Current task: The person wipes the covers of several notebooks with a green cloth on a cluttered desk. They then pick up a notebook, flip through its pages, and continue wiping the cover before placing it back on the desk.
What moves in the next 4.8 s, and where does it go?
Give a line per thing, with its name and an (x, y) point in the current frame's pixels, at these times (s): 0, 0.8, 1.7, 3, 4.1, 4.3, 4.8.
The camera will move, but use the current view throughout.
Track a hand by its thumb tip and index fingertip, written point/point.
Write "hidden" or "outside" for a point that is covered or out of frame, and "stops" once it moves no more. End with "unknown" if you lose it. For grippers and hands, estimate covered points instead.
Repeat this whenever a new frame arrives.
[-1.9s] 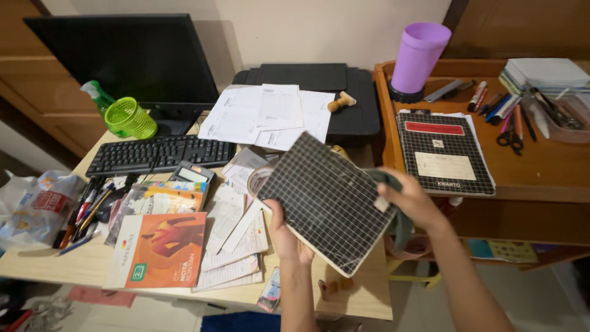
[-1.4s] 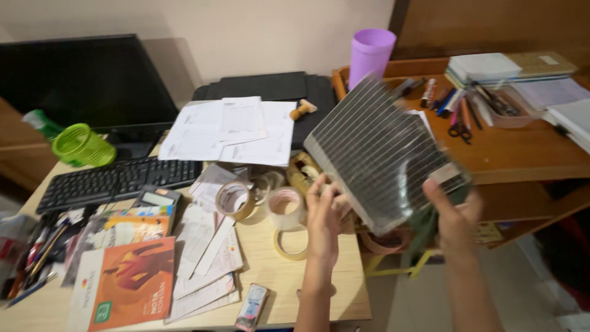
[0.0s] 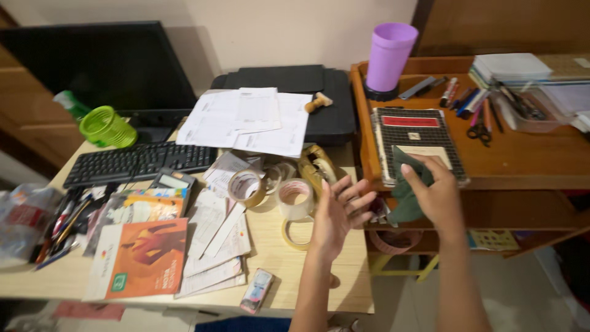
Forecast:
dark green cloth: (408, 186) (205, 227) (203, 223) (350, 211) (296, 182) (294, 173) (300, 202)
orange Nota Kontan receipt book: (138, 258) (138, 258) (144, 241) (278, 213) (294, 213) (299, 216) (277, 221)
left hand: (321, 184)/(349, 177) (125, 281)/(134, 270) (121, 283)/(115, 283) (243, 221)/(275, 183) (261, 214)/(278, 181) (263, 216)/(274, 189) (242, 224)/(263, 195)
right hand: (404, 168)/(408, 157) (191, 217)/(183, 200) (190, 212)/(190, 198) (338, 195)/(338, 181) (284, 192)/(277, 163) (277, 187)/(275, 156) (293, 217)/(294, 185)

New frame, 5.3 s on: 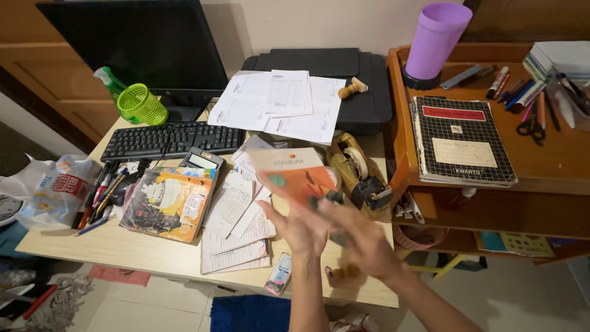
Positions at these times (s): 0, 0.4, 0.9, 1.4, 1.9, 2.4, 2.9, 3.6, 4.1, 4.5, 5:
dark green cloth: (336, 214) (370, 228) (351, 169) (332, 168) (338, 191) (349, 221) (407, 218) (488, 202) (529, 219) (444, 205) (262, 218)
orange Nota Kontan receipt book: (300, 184) (332, 178) (348, 169) (345, 172) (330, 169) (309, 172) (374, 146) (470, 137) (463, 134) stops
left hand: (260, 202)/(293, 168) (296, 190)/(313, 171) (311, 183)/(335, 165) (305, 189)/(325, 167) (286, 188)/(315, 170) (275, 186)/(301, 162) (395, 196)/(367, 151) (441, 177)/(441, 164) (434, 182)/(427, 164) (336, 181)/(327, 166) (190, 216)/(175, 212)
right hand: (339, 222)/(333, 203) (380, 197)/(374, 197) (332, 210)/(323, 175) (323, 209)/(308, 181) (329, 241)/(313, 206) (341, 239)/(351, 190) (417, 185)/(426, 165) (496, 161)/(524, 152) (544, 175)/(551, 167) (443, 164)/(433, 160) (236, 199)/(235, 188)

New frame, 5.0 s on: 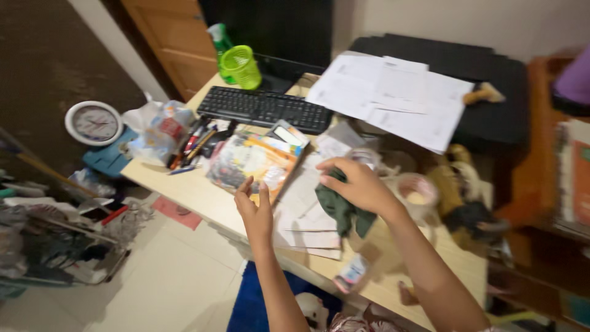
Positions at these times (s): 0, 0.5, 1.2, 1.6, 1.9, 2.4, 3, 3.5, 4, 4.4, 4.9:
dark green cloth: (343, 205) (288, 182) (275, 126) (379, 171) (396, 225) (390, 229) (358, 236) (350, 232) (355, 231) (363, 225) (363, 230)
orange cartoon-cover notebook: (254, 166) (233, 172) (253, 152) (326, 140) (353, 156) (339, 171) (327, 169) (302, 163) (319, 166) stops
left hand: (265, 186)/(250, 179) (231, 184)/(222, 180) (246, 173)/(228, 149) (297, 165)/(291, 163) (327, 181)/(308, 158) (332, 213)/(324, 182) (307, 185)/(308, 182) (277, 186)/(292, 180) (296, 191)/(304, 192) (306, 211)/(307, 194) (324, 217)/(326, 207)
right hand: (322, 181)/(320, 169) (272, 165)/(278, 158) (280, 116)/(263, 112) (378, 133)/(400, 102) (388, 179)/(386, 158) (378, 190)/(382, 163) (343, 206)/(364, 170) (331, 207)/(334, 200) (341, 200)/(352, 181) (349, 192)/(358, 192) (356, 198)/(362, 181)

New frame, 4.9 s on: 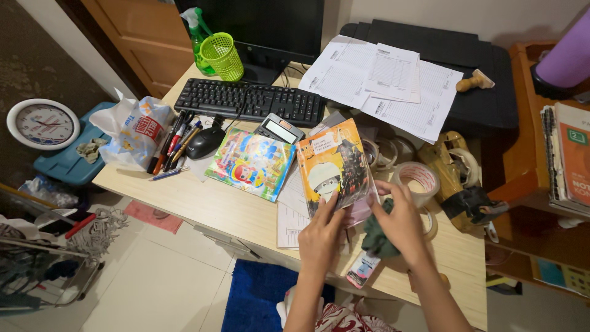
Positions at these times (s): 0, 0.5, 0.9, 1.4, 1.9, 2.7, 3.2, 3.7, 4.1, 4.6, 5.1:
dark green cloth: (379, 234) (371, 232) (371, 230) (374, 217) (377, 230) (370, 226) (378, 230) (366, 223) (362, 230) (373, 227) (376, 223)
orange cartoon-cover notebook: (334, 170) (332, 167) (323, 171) (326, 173) (334, 169) (334, 167) (327, 170) (331, 169) (329, 171) (319, 174) (330, 173)
left hand: (338, 221)/(340, 211) (337, 220)/(334, 204) (310, 217)/(301, 198) (323, 219)/(317, 200) (342, 218)/(345, 213) (347, 215)/(346, 200) (308, 209)/(297, 202) (337, 210)/(320, 191) (323, 216)/(312, 196) (313, 217)/(291, 197) (322, 217)/(315, 189)
right hand: (371, 201)/(378, 183) (360, 202)/(360, 192) (360, 201)/(372, 181) (360, 191)/(372, 187) (373, 203)/(379, 183) (363, 197)/(372, 185) (374, 204)/(375, 193) (360, 195)/(365, 179) (358, 197)/(361, 186) (366, 200)/(373, 187) (365, 193)/(373, 191)

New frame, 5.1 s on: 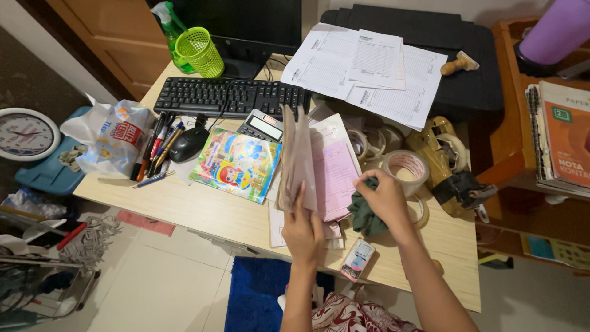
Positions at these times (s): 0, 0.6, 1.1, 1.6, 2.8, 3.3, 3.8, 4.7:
dark green cloth: (367, 212) (378, 228) (375, 228) (356, 223) (359, 203) (373, 213) (383, 227) (350, 223)
left hand: (312, 211)/(302, 185) (337, 210)/(327, 190) (339, 214)/(329, 188) (323, 211)/(319, 188) (315, 205)/(304, 187) (332, 215)/(332, 205) (330, 217)/(328, 209) (325, 216)/(321, 189)
right hand: (354, 183)/(361, 180) (370, 199)/(372, 183) (366, 194)/(371, 193) (344, 191)/(344, 183) (348, 179)/(355, 175) (363, 183)/(363, 176) (371, 198)/(374, 191) (339, 190)/(340, 190)

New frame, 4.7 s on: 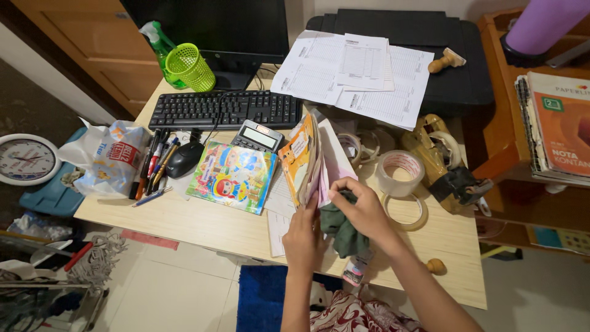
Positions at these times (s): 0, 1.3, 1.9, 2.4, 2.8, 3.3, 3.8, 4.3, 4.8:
dark green cloth: (344, 226) (351, 202) (356, 203) (353, 204) (348, 203) (349, 203) (356, 207) (374, 210) (377, 228)
orange cartoon-cover notebook: (312, 163) (297, 173) (310, 169) (306, 170) (297, 172) (310, 161) (314, 161) (312, 166) (313, 166)
left hand: (319, 221)/(314, 194) (285, 214)/(262, 204) (317, 208)/(290, 192) (305, 208)/(279, 199) (289, 204)/(276, 193) (324, 210)/(320, 193) (320, 219)/(318, 187) (334, 216)/(334, 196) (336, 214)/(336, 190)
right hand: (331, 194)/(332, 193) (338, 176)/(347, 170) (342, 177)/(352, 173) (342, 177)/(351, 176) (339, 175)/(350, 175) (339, 174)/(353, 162) (346, 187)/(349, 166) (363, 181)/(357, 169) (362, 200)/(359, 190)

